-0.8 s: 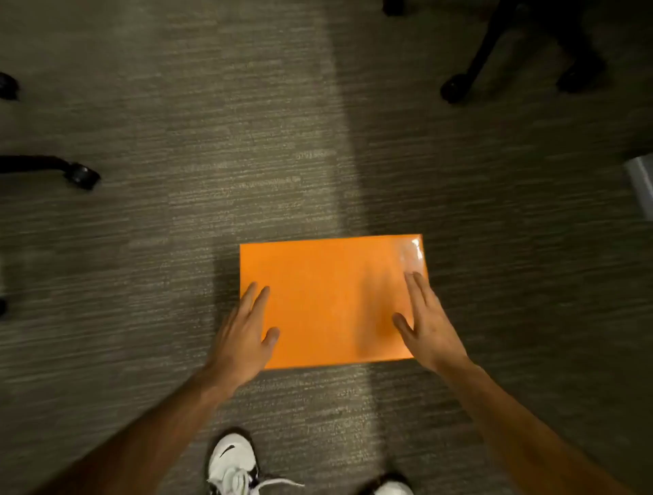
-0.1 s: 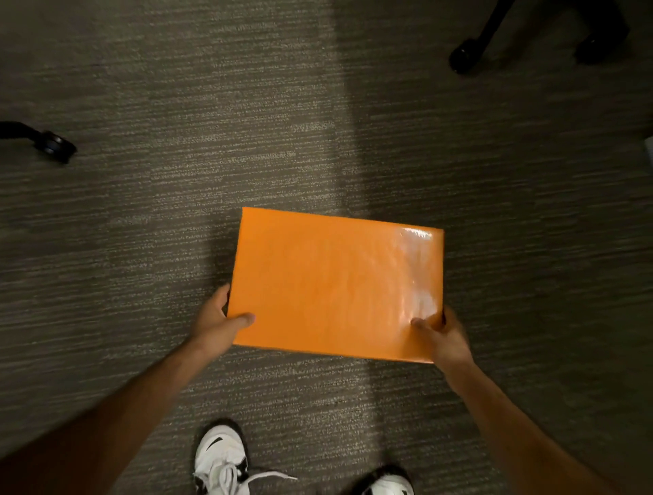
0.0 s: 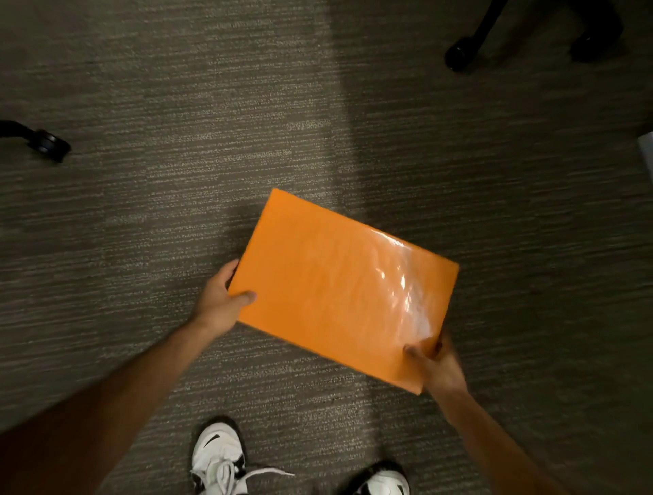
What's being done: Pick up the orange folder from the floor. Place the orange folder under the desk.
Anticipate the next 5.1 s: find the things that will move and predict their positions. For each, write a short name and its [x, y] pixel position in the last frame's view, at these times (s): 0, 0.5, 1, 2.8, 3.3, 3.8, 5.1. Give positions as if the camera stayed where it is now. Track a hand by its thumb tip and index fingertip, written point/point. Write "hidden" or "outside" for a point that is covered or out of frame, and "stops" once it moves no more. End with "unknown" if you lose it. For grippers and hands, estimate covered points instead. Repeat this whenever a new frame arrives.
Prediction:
orange folder: [344, 291] [343, 310] [356, 306] [651, 289] outside outside outside
left hand: [253, 296]/[241, 263] [285, 314]/[241, 302] [315, 348]/[303, 323] [622, 259]/[639, 237] [593, 298]/[639, 263] [609, 292]/outside outside
right hand: [406, 352]/[429, 332] [406, 346]/[453, 318] [416, 365]/[432, 343] unknown

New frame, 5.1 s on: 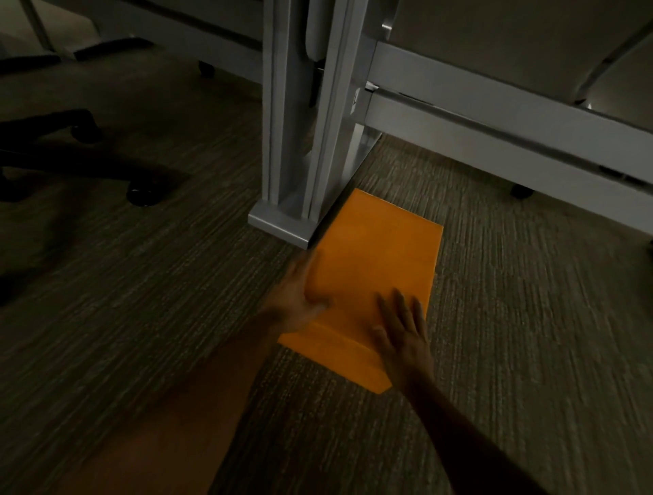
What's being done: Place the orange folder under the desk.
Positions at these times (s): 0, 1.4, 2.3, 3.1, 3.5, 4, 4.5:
orange folder: [367, 281] [351, 260] [355, 257] stops
left hand: [336, 300]/[310, 249] [308, 260]/[297, 250] [308, 256]/[294, 239] [319, 287]/[298, 239] [319, 283]/[295, 240] [312, 278]/[298, 242] [295, 277]/[293, 251]
right hand: [373, 329]/[395, 293] [381, 285]/[406, 283] [366, 278]/[388, 264] [348, 323]/[390, 263] [347, 319]/[386, 266] [344, 316]/[371, 273] [346, 305]/[363, 272]

